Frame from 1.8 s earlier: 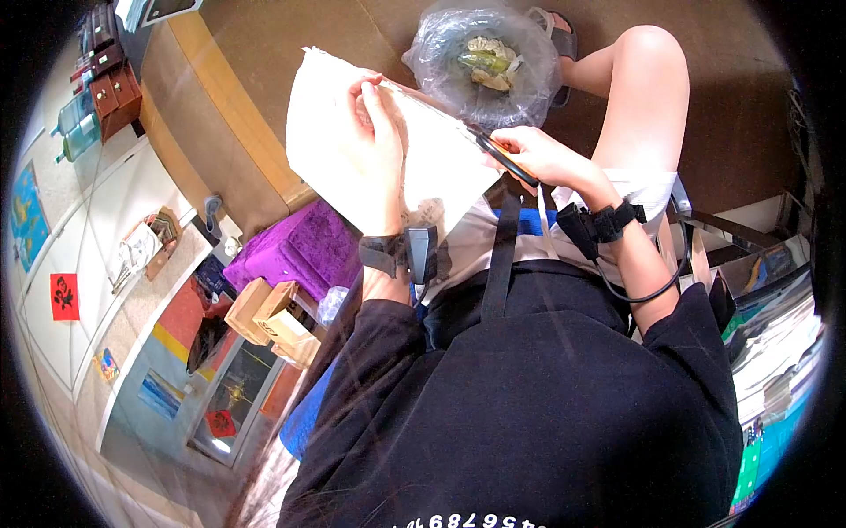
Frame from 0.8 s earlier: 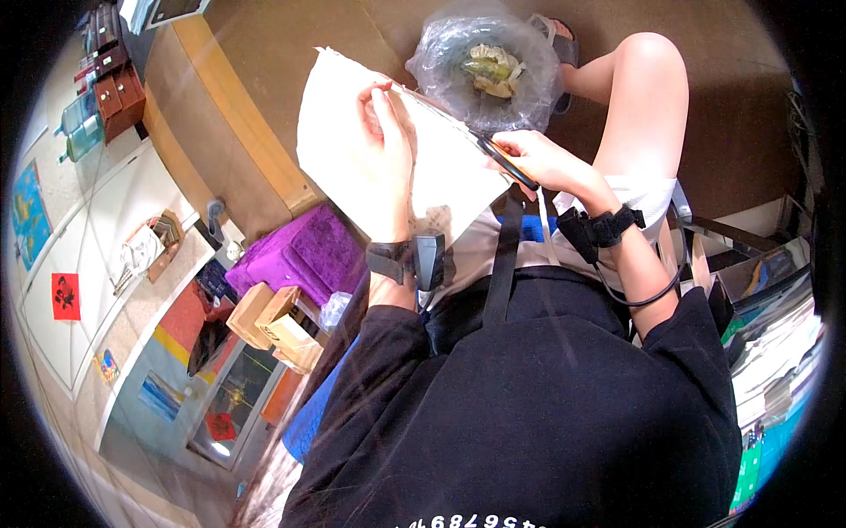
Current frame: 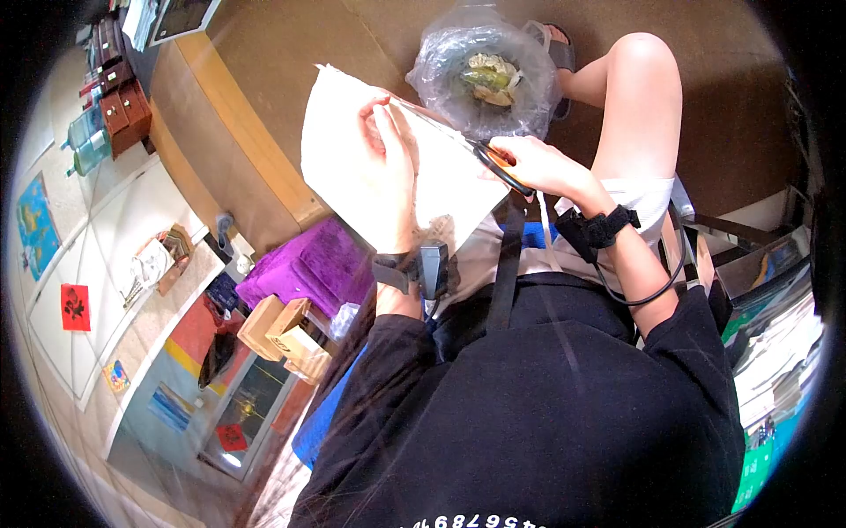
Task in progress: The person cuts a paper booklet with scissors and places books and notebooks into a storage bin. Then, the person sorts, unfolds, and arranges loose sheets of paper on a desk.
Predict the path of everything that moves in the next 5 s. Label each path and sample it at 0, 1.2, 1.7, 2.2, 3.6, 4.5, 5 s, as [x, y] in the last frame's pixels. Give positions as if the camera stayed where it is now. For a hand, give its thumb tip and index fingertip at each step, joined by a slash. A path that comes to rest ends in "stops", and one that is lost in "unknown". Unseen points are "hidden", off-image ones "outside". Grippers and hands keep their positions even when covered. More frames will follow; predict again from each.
orange and black scissors: [475, 147] [483, 145] [515, 121] [530, 155] [532, 204] stops
left hand: [379, 110]/[386, 103] [374, 110]/[378, 101] [377, 110]/[379, 99] [425, 113]/[425, 106] [425, 121]/[417, 113] [422, 126]/[421, 125] unknown
right hand: [479, 173]/[497, 167] [479, 162]/[495, 177] [499, 127]/[515, 145] [527, 204]/[553, 192] [534, 236]/[553, 233] [535, 242]/[563, 233] [536, 234]/[557, 232]

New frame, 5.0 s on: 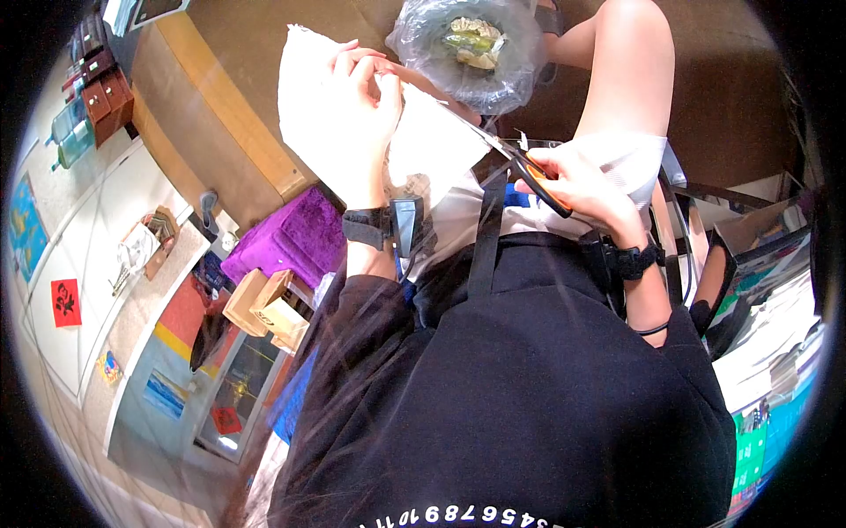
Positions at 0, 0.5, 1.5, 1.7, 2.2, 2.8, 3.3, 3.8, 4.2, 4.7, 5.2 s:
handwritten paper booklet: [384, 133] [384, 134] [382, 132] [383, 134] [383, 132] [382, 132] [383, 132] [382, 132] [379, 126] [362, 133] [359, 123]
orange and black scissors: [509, 150] [503, 148] [509, 146] [506, 146] [500, 146] [497, 146] [495, 143] [493, 139] [508, 123] [481, 164] [456, 154]
right hand: [516, 186]/[540, 186] [509, 184]/[534, 182] [514, 185]/[533, 176] [509, 183]/[528, 177] [499, 174]/[520, 174] [496, 174]/[512, 175] [495, 170]/[509, 172] [492, 174]/[508, 164] [510, 159]/[526, 154] [489, 223]/[510, 183] [468, 218]/[505, 162]

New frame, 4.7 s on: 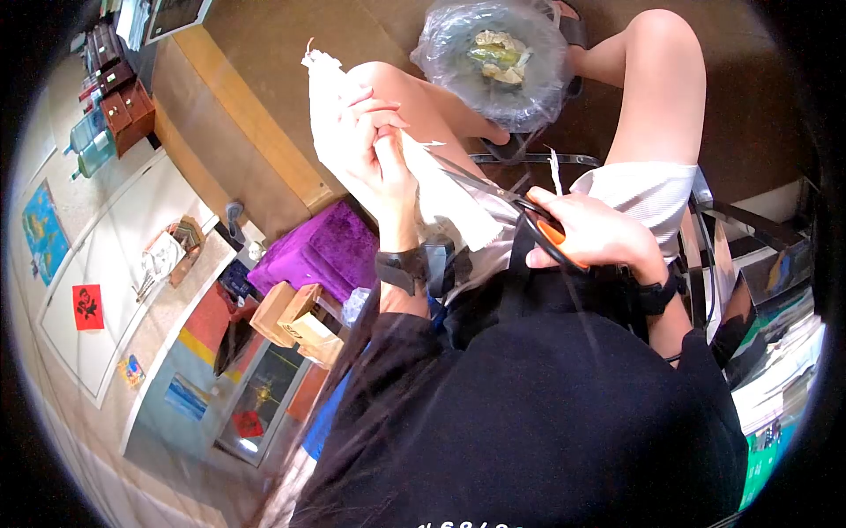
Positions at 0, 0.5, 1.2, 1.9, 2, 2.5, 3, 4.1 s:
handwritten paper booklet: [397, 172] [393, 162] [398, 147] [403, 147] [403, 147] [404, 148] [403, 146] [406, 152]
orange and black scissors: [517, 202] [492, 192] [508, 173] [518, 168] [518, 167] [519, 166] [522, 167] [507, 90]
left hand: [389, 127]/[400, 122] [385, 127]/[395, 120] [369, 113]/[358, 101] [380, 105]/[369, 94] [382, 107]/[368, 94] [383, 104]/[369, 95] [385, 104]/[373, 93] [374, 103]/[362, 102]
right hand: [524, 265]/[544, 219] [505, 260]/[541, 201] [520, 221]/[551, 190] [543, 199]/[556, 181] [537, 201]/[555, 182] [523, 204]/[555, 188] [536, 204]/[560, 187] [498, 91]/[508, 122]

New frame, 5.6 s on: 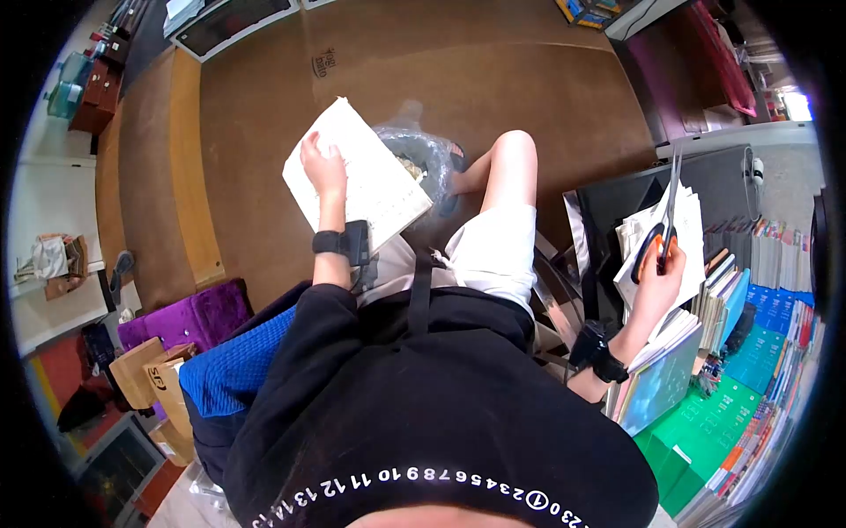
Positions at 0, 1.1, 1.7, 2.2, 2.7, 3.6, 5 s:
handwritten paper booklet: [357, 177] [371, 184] [367, 182] [338, 198] [371, 180] [359, 180] outside
orange and black scissors: [668, 222] [686, 250] [722, 193] [704, 208] hidden hidden hidden
left hand: [331, 145]/[316, 134] [338, 200]/[322, 179] [309, 184]/[325, 176] [301, 203]/[309, 193] [323, 194]/[330, 183] [310, 196]/[323, 198] outside
right hand: [654, 243]/[670, 242] [684, 264]/[681, 267] [728, 201]/[733, 211] [708, 220]/[710, 227] unknown

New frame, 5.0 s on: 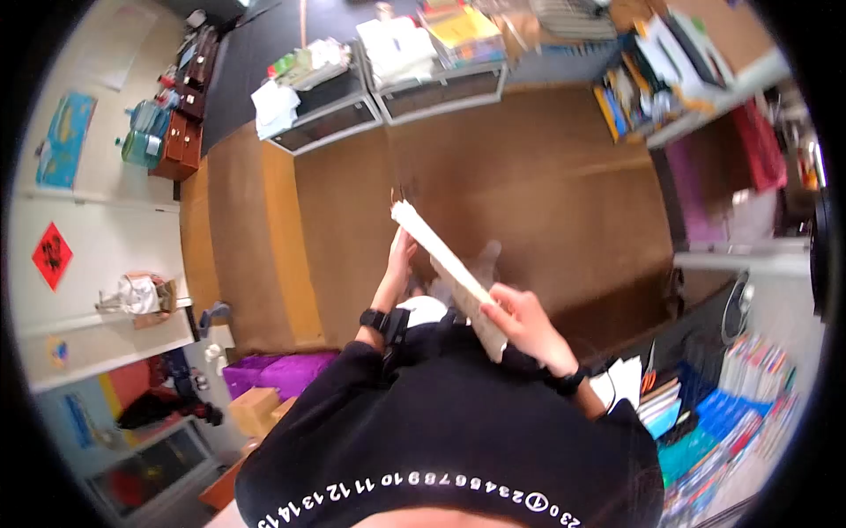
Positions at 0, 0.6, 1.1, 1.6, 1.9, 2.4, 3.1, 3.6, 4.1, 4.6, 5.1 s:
handwritten paper booklet: [452, 277] [327, 194] [317, 93] [307, 80] [306, 71] [327, 95] [335, 91] [335, 96] [341, 101] stops
left hand: [401, 229]/[414, 222] [291, 180]/[310, 180] [273, 107]/[285, 111] [275, 91]/[283, 94] [279, 75]/[284, 81] [304, 98]/[306, 105] [314, 99]/[311, 101] [315, 111]/[314, 114] [348, 122]/[351, 126] [321, 104]/[315, 105] [324, 93]/[324, 97]
right hand: [485, 306]/[492, 310] [342, 152]/[344, 161] [348, 37]/[343, 54] [335, 49]/[334, 61] [335, 51]/[336, 60] [353, 80]/[357, 85] [356, 78]/[360, 84] [354, 80]/[358, 84] [335, 81]/[337, 82] [364, 92]/[369, 93] [364, 112]/[365, 119]

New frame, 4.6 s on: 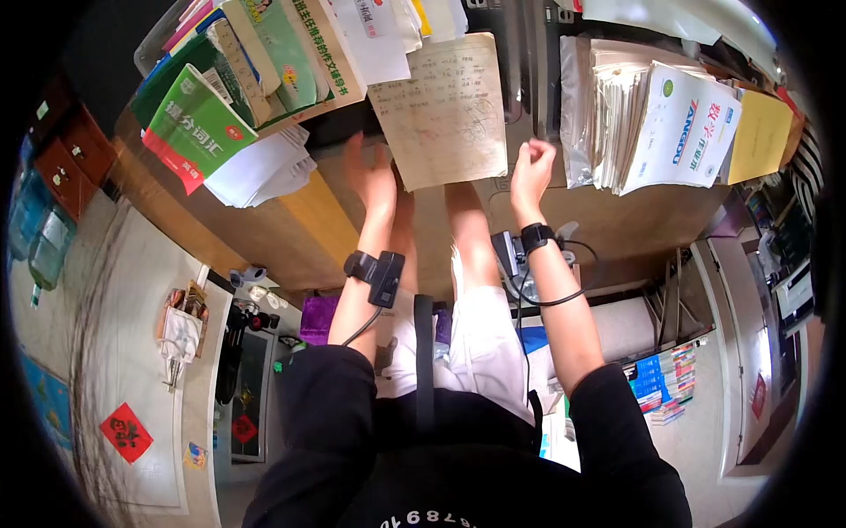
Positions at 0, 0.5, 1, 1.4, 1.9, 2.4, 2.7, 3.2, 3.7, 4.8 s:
handwritten paper booklet: [442, 112] [442, 112] [416, 117] [409, 107] [410, 95] [411, 91] [415, 92] [418, 97] [418, 97] hidden
left hand: [383, 147]/[358, 136] [378, 96]/[373, 96] [368, 161]/[371, 157] [377, 158]/[379, 153] [370, 144]/[375, 142] [370, 145]/[376, 144] [370, 144]/[377, 143] [416, 254]/[419, 256] [361, 280]/[347, 288] [600, 372]/[600, 364]
right hand: [521, 143]/[530, 141] [500, 164]/[494, 163] [490, 85]/[492, 81] [462, 35]/[467, 34] [475, 20]/[480, 24] [478, 25]/[489, 32] [478, 26]/[490, 35] [550, 255]/[569, 245] [511, 425]/[509, 420] [531, 388]/[525, 384]

